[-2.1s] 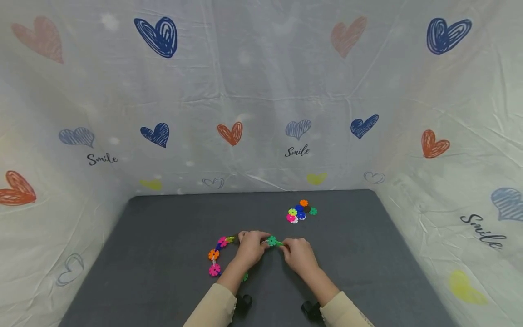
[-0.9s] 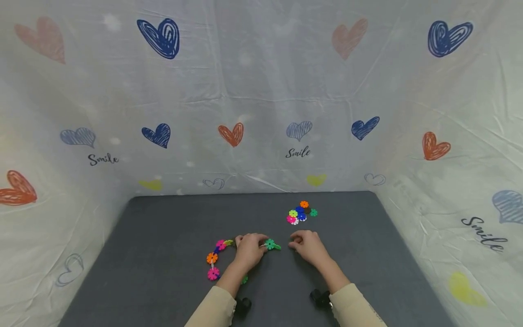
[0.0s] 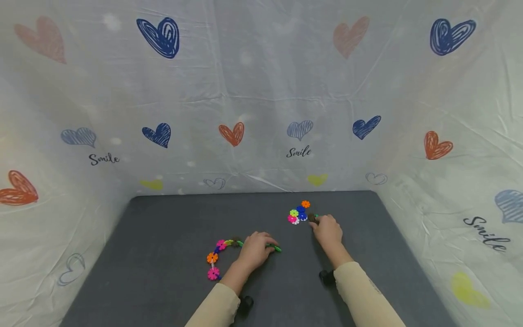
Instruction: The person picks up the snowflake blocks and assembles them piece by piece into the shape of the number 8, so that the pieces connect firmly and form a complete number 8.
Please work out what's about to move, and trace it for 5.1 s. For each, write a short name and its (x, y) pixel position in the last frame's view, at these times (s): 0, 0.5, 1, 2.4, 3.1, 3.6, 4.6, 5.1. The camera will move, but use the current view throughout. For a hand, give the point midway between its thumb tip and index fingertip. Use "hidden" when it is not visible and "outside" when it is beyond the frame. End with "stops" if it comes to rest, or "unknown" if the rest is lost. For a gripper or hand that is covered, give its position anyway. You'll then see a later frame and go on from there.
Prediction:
light green snowflake block: (278, 249) (277, 248) (277, 237) (279, 238) (272, 241) hidden hidden hidden
brown snowflake block: (311, 217) (317, 219) (287, 236) (285, 238) (278, 243) (277, 244) (274, 237) (275, 236)
green snowflake block: (317, 217) (314, 219) (314, 219) (314, 219) (314, 220) (316, 229) (281, 238) (281, 237)
left hand: (275, 249) (272, 246) (271, 236) (275, 238) (268, 238) (277, 243) (274, 237) (277, 236)
right hand: (311, 221) (311, 221) (282, 236) (282, 236) (312, 216) (314, 230) (279, 240) (278, 239)

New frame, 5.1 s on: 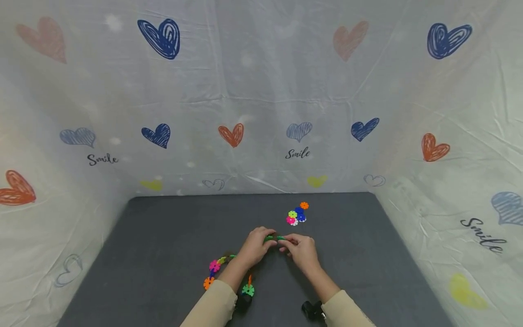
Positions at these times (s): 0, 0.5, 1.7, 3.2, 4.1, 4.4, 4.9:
multicolored snowflake block chain: (230, 267) (236, 266) (288, 264) stops
green snowflake block: (280, 238) (278, 229) (259, 230) (261, 233) (267, 232) (268, 231) (265, 235)
blue snowflake block: (302, 218) (302, 218) (301, 217) (266, 225) (272, 226) (271, 224) (268, 227)
left hand: (276, 237) (270, 228) (256, 236) (259, 236) (265, 235) stops
right hand: (277, 240) (250, 275) (302, 218) (266, 222) (271, 222) (270, 223) (273, 217)

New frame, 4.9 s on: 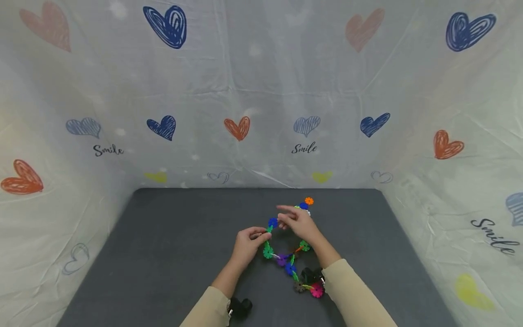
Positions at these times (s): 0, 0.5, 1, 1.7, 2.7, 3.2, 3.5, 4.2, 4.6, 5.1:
green snowflake block: (270, 230) (261, 238) (261, 239) hidden hidden hidden hidden hidden hidden hidden
blue snowflake block: (273, 223) (264, 228) (263, 231) (264, 231) (266, 233) (266, 235) (262, 233) (258, 236) (260, 238) (256, 233)
white snowflake block: (305, 214) (304, 214) (305, 213) (271, 228) (272, 229) (271, 231) (269, 229) (264, 230) stops
left hand: (268, 232) (259, 229) (259, 232) (259, 232) (261, 231) (262, 233) (256, 230) (256, 230) (259, 232) (261, 233)
right hand: (278, 212) (304, 213) (303, 215) (270, 229) (271, 228) (269, 230) (278, 220) (296, 217) (301, 220) (286, 219)

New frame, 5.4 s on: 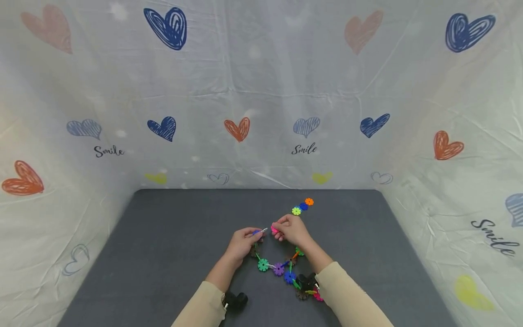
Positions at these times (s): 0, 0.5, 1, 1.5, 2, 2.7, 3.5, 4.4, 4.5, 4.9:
brown snowflake block: (255, 252) (253, 252) (253, 252) (255, 255) (252, 260) (251, 262) stops
blue snowflake block: (257, 234) (257, 236) (258, 240) (259, 242) (256, 243) (253, 245) (252, 244) (253, 246) stops
white snowflake block: (264, 230) (263, 230) (262, 231) (264, 234) (260, 237) (257, 239) stops
pink snowflake block: (275, 229) (270, 228) (268, 229) (268, 230) (264, 231) (262, 234) stops
white snowflake block: (298, 220) (298, 220) (298, 220) (298, 220) (297, 221) (281, 227) (270, 232) stops
right hand: (272, 226) (268, 225) (266, 226) (266, 222) (294, 223) (279, 228) (269, 233) (273, 228) (278, 223) (298, 206)

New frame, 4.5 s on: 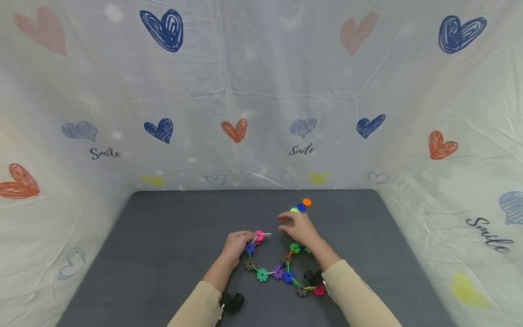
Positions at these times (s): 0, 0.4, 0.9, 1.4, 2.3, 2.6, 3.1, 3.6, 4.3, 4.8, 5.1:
orange snowflake block: (306, 202) (308, 206) (309, 211) (311, 215) (279, 233) (276, 235) (272, 236) stops
right hand: (276, 223) (296, 207) (307, 207) (307, 217) (276, 232) (274, 233) (270, 233) stops

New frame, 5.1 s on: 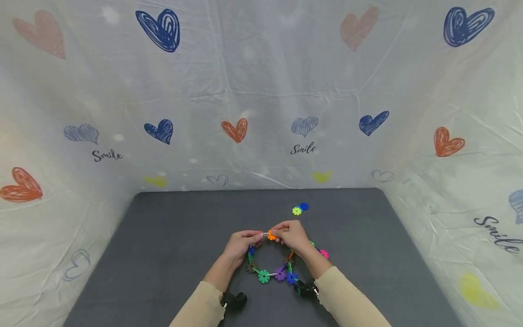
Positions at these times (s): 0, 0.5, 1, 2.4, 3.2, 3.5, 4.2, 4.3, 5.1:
brown snowflake block: (251, 268) (249, 265) (250, 266) (252, 271) (253, 279) stops
blue snowflake block: (252, 251) (250, 248) (251, 249) (247, 255) (247, 263) stops
pink snowflake block: hidden (258, 239) hidden (254, 239) (252, 247) stops
white snowflake block: (265, 234) (265, 231) (266, 233) (259, 235) (258, 241) stops
blue snowflake block: (304, 206) (304, 206) (304, 206) (303, 207) (310, 213) (307, 213) (283, 225) (279, 230) (270, 237)
right hand: (270, 231) (272, 228) (271, 230) (300, 208) (308, 215) (307, 215) (282, 227) (278, 231) (269, 239)

